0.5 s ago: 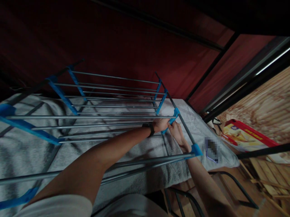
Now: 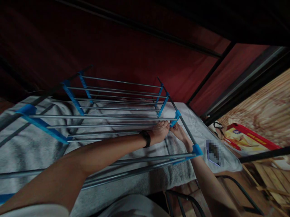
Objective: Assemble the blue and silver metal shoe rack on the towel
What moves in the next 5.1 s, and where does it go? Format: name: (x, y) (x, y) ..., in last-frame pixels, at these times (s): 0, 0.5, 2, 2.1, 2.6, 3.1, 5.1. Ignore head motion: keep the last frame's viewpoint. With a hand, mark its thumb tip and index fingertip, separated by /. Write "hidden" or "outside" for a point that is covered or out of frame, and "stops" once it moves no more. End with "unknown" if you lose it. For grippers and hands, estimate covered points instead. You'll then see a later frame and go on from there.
blue and silver metal shoe rack: (120, 119) (120, 119) (120, 118) (120, 118) (120, 117) (120, 118) (124, 127)
left hand: (166, 130)/(170, 126) (170, 120)/(171, 121) (169, 119)/(171, 121) (169, 119)/(171, 120) (170, 119)/(172, 120) (170, 120)/(172, 119) (49, 103)/(47, 101)
right hand: (169, 127)/(169, 125) (179, 114)/(174, 116) (179, 114)/(177, 117) (179, 114)/(178, 117) (178, 113)/(177, 117) (178, 113)/(178, 118) (177, 116)/(175, 115)

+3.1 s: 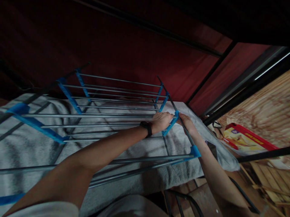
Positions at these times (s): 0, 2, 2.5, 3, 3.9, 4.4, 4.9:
blue and silver metal shoe rack: (119, 118) (122, 126) (121, 128) (117, 125) (118, 125) (121, 123) (121, 122)
left hand: (170, 120)/(172, 119) (44, 102)/(42, 100) (41, 109)/(43, 108) (38, 105)/(42, 106) (43, 142)/(52, 137) (65, 143)/(67, 139) (68, 139)/(67, 140)
right hand: (178, 113)/(178, 118) (177, 116)/(175, 115) (178, 116)/(176, 115) (176, 114)/(174, 115) (126, 145)/(119, 139) (108, 139)/(105, 138) (105, 136)/(104, 135)

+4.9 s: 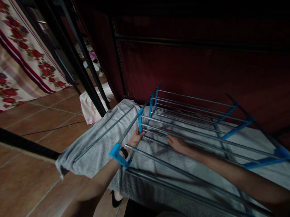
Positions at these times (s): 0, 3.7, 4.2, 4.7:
right hand: (168, 140)/(166, 139) (150, 136)/(151, 138) unknown

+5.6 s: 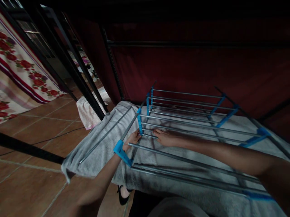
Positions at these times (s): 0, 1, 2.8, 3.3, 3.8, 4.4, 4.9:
blue and silver metal shoe rack: (181, 128) (179, 128) (176, 126) stops
right hand: (158, 139)/(151, 134) (269, 158)/(264, 155) (226, 155)/(224, 148) (225, 153)/(223, 148) (224, 152)/(223, 149) (225, 153)/(224, 149) (226, 154)/(223, 150)

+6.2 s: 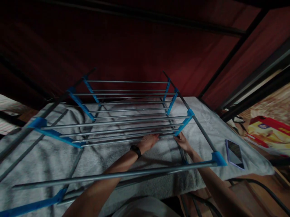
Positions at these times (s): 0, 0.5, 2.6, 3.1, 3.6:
left hand: (158, 140)/(159, 137) (153, 139)/(154, 139) (143, 146)/(143, 141) (68, 211)/(78, 203) (46, 207)/(53, 200)

